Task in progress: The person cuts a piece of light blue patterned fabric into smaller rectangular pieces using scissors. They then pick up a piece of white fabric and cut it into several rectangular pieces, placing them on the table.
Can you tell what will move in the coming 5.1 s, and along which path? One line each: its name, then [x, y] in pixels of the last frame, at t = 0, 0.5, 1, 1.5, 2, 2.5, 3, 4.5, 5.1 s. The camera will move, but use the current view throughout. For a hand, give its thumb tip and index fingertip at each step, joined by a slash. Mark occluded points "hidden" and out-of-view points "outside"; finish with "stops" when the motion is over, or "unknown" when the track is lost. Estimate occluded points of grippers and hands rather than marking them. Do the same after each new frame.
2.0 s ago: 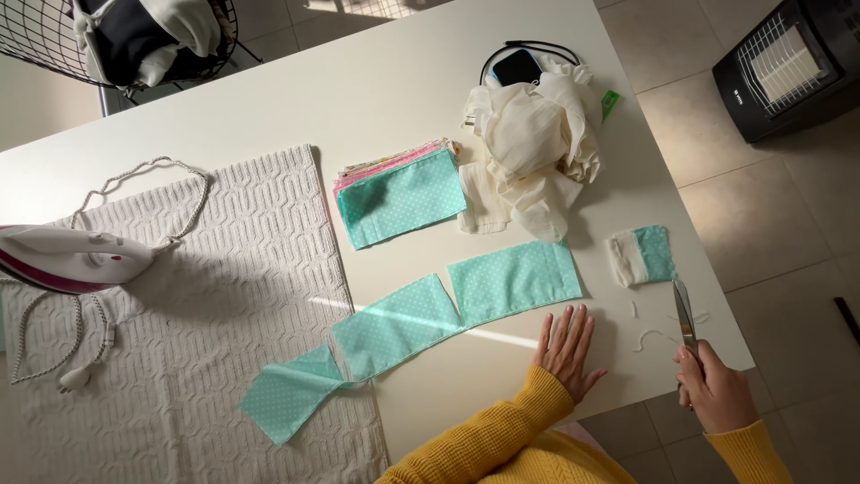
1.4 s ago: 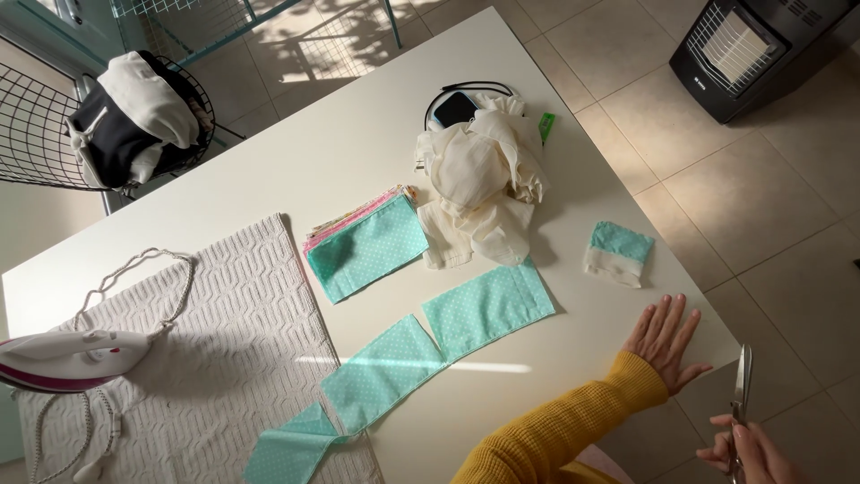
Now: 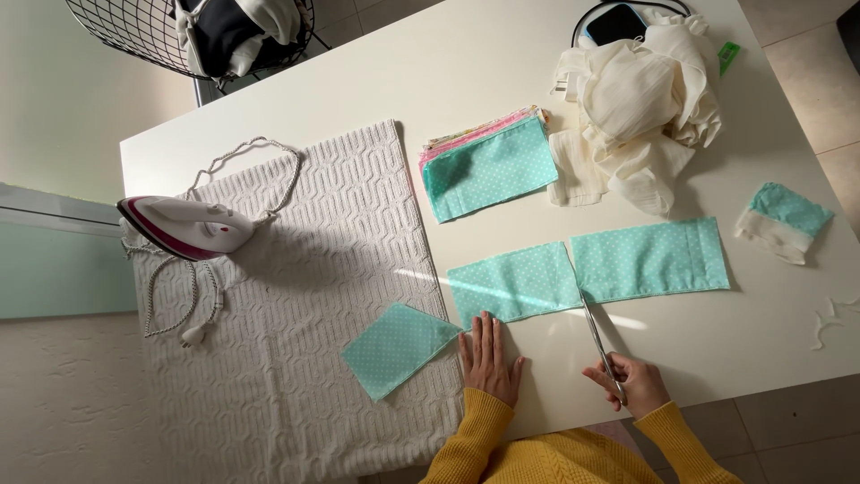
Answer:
metal scissors: [601, 347] [628, 307] [638, 379] [570, 366] [567, 348] [572, 329] [646, 300] [690, 304] [689, 294]
light blue dotted fabric piece: [649, 259] [648, 271] [629, 358] [629, 358] [629, 358] [629, 358] [629, 358] hidden hidden
light blue dotted fabric piece: [515, 284] [511, 290] [570, 261] [604, 276] stops
light blue dotted fabric piece: [396, 350] [396, 350] [396, 350] [464, 321] [468, 325] [475, 320] [553, 341] [625, 360] [629, 358]
left hand: [520, 357]/[491, 320] [550, 357]/[523, 314] [601, 313]/[584, 277] [498, 349]/[495, 321] [493, 348]/[492, 330] [466, 364]/[470, 354] [543, 378]/[551, 369] [572, 364]/[566, 359] [571, 376]/[557, 376]
right hand: [585, 374]/[598, 381] [614, 332]/[626, 300] [625, 404]/[623, 397] [570, 393]/[572, 401] [560, 372]/[568, 379] [556, 356]/[565, 358] [604, 315]/[618, 315] [669, 334]/[695, 320] [671, 326]/[699, 310]

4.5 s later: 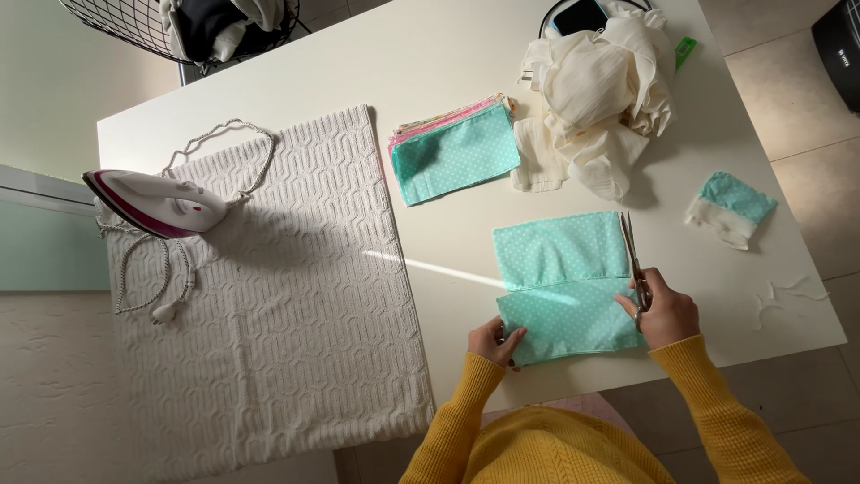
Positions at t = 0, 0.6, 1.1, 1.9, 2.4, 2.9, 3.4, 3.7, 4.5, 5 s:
metal scissors: [636, 269] [637, 260] [566, 417] [537, 401] [705, 367] [727, 335] [714, 295] [706, 295] stops
light blue dotted fabric piece: [570, 320] [574, 318] [573, 319] [573, 319] [573, 319] [573, 319] [573, 319] [573, 319] [579, 330] [576, 337]
left hand: [524, 328]/[521, 324] [523, 339]/[512, 340] [517, 370]/[515, 370] [511, 374]/[508, 373] [637, 330]/[631, 331] [650, 290]/[664, 280] [505, 339]/[494, 334] [518, 359]/[501, 364] [529, 374]/[508, 370] [535, 387]/[513, 378]
right hand: [616, 299]/[640, 285] [620, 292]/[646, 275] [567, 451]/[578, 451] [534, 433]/[550, 434] [671, 393]/[676, 392] [720, 379]/[735, 342] [734, 346]/[729, 308] [681, 339]/[684, 334] [639, 340]/[641, 347] [643, 337]/[655, 340]

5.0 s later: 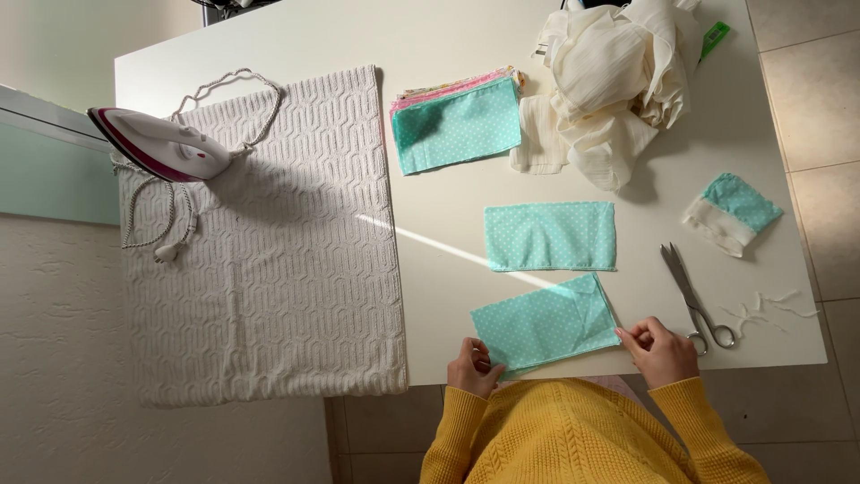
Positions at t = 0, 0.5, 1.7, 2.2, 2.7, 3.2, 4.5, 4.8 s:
light blue dotted fabric piece: [544, 324] [540, 318] [548, 287] [552, 230] [510, 211] [463, 139] [452, 59] [442, 71]
left hand: [504, 366]/[485, 355] [494, 343]/[475, 336] [508, 268]/[494, 260] [513, 217]/[488, 195] [479, 208]/[470, 198] [441, 165]/[425, 149] [476, 83]/[478, 41] [543, 121]/[539, 108]
right hand: [621, 333]/[632, 338] [525, 348]/[519, 300] [587, 292]/[593, 274] [589, 225]/[616, 211] [534, 214]/[530, 201] [481, 153]/[485, 137] [600, 77]/[609, 53] outside

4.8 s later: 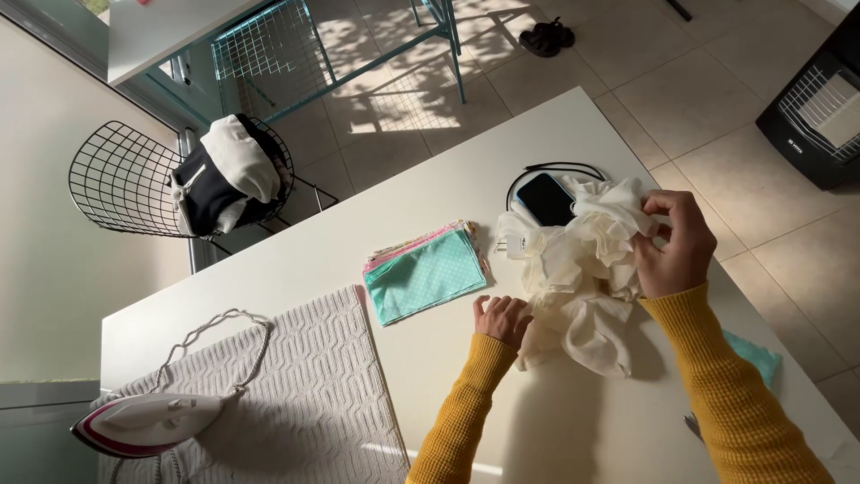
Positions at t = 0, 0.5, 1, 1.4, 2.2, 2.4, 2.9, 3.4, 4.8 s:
metal scissors: [693, 425] [693, 425] [735, 456] [734, 453] outside [610, 482] [554, 386] [613, 372] outside
long crumpled chain of white fabric: [585, 269] [623, 298] [593, 286] [600, 288] [605, 288] [603, 275] [608, 283] [601, 273] [597, 295]
white rectangular fabric piece: hidden [523, 444] [523, 444] outside outside outside outside outside outside
left hand: [533, 321]/[525, 308] outside outside [463, 453]/[445, 429] [502, 453]/[506, 444] [488, 446]/[481, 434] outside/[498, 483] outside/[486, 469] outside
right hand: [631, 231]/[648, 213] [718, 304]/[755, 314] outside outside/[780, 481] outside outside [564, 412]/[561, 400] [625, 416]/[617, 374] outside

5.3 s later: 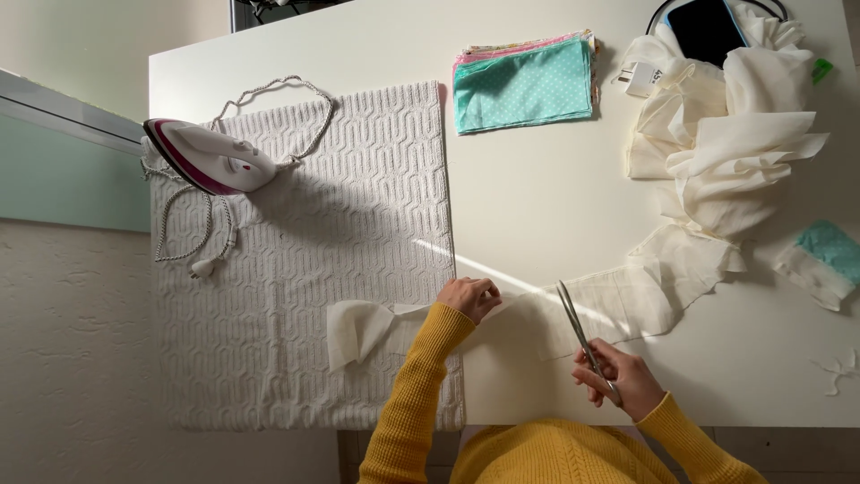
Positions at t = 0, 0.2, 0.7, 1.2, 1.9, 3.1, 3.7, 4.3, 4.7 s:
metal scissors: [583, 342] [544, 351] [551, 329] [660, 345] [684, 338] [626, 264] [512, 344] [487, 326] [489, 320]
white rectangular fabric piece: [359, 333] [359, 333] [359, 333] [390, 355] [448, 372] [444, 338] [435, 330] [443, 323] [439, 321]
white rectangular fabric piece: [477, 323] [475, 326] [472, 334] [573, 383] [631, 400] [551, 320] [550, 303] stops
left hand: [499, 298]/[488, 298] [495, 299]/[490, 299] [498, 309]/[494, 307] [509, 395]/[507, 391] [551, 410]/[541, 401] [486, 299]/[477, 308] [470, 292]/[464, 292] stops
right hand: [575, 370]/[577, 364] [542, 376]/[542, 382] [530, 359]/[542, 362] [627, 382]/[642, 368] [660, 379]/[671, 362] [607, 299]/[627, 290] [507, 366]/[514, 373] [474, 348]/[481, 354] [473, 345]/[484, 349]

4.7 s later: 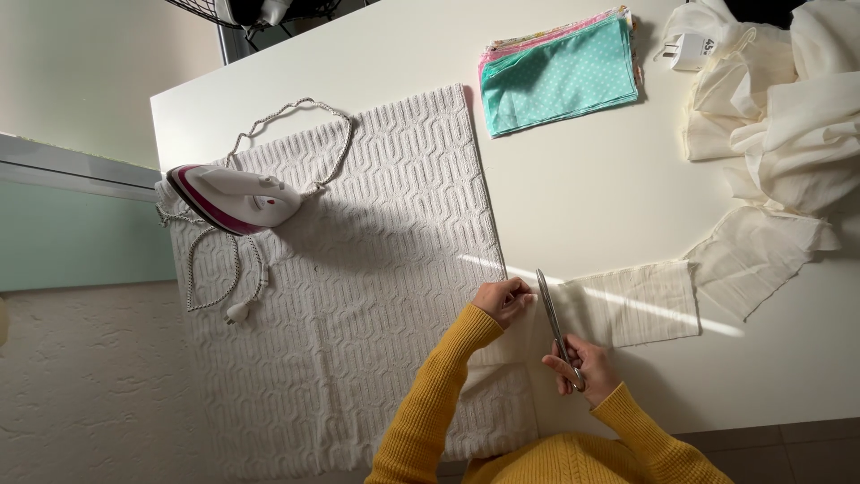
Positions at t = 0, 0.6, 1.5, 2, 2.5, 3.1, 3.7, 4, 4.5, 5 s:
metal scissors: [556, 329] [661, 330] [708, 272] [734, 270] [570, 332] [616, 316] [815, 366] outside outside [762, 374]
white rectangular fabric piece: [505, 339] [563, 359] [623, 313] [627, 312] [634, 311] [634, 311] [551, 209] [537, 213] stops
left hand: [532, 297]/[527, 299] [512, 378]/[505, 369] [559, 316]/[537, 286] [556, 302]/[540, 285] [534, 289]/[530, 290] [572, 326]/[569, 328] [616, 241]/[618, 231] outside [730, 358]/[733, 310] [693, 387]/[697, 340]
right hand: [545, 360]/[555, 361] [616, 365]/[638, 360] [680, 300]/[708, 294] [695, 301]/[731, 294] [571, 355]/[568, 361] [604, 342]/[605, 349] [786, 385]/[778, 387] outside outside [756, 401]/[772, 408]

